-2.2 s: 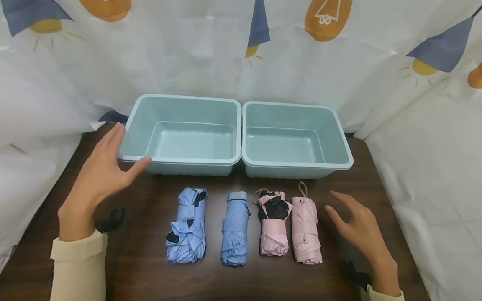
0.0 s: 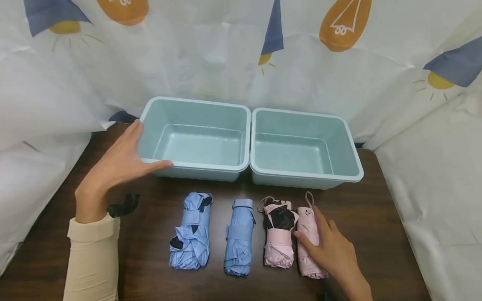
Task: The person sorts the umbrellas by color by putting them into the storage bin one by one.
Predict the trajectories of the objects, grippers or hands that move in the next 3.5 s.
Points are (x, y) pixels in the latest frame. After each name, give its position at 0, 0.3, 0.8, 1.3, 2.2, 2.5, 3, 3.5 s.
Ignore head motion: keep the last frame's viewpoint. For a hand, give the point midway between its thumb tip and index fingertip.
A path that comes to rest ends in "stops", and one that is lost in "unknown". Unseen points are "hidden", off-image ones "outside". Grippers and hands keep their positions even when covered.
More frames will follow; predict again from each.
right hand: (300, 222) (299, 222) (299, 222) (298, 222) (305, 227) (308, 232) (302, 230) (308, 234)

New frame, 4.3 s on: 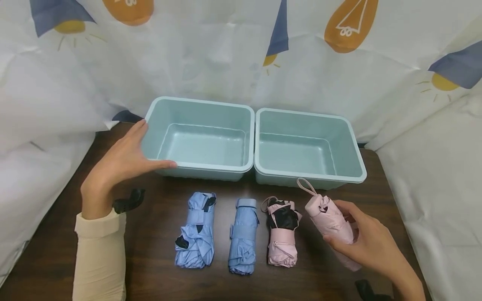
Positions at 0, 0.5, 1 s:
plain pink folded umbrella: (334, 231) (343, 209) (345, 180)
right hand: (323, 225) (332, 208) (333, 178)

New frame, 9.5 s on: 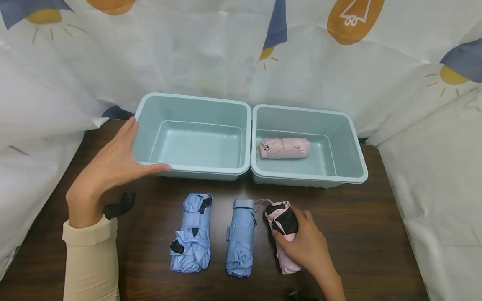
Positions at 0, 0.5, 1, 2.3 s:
pink and black folded umbrella: (285, 237) (289, 233) (299, 216) (321, 145)
right hand: (276, 220) (276, 220) (285, 208) (304, 144)

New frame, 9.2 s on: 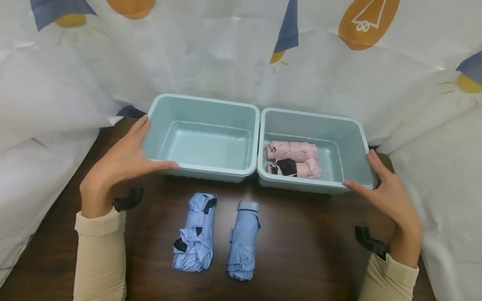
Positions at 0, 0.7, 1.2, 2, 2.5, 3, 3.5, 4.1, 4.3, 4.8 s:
left hand: (155, 139) (152, 138) (161, 168) (188, 215) (192, 219) (194, 220) stops

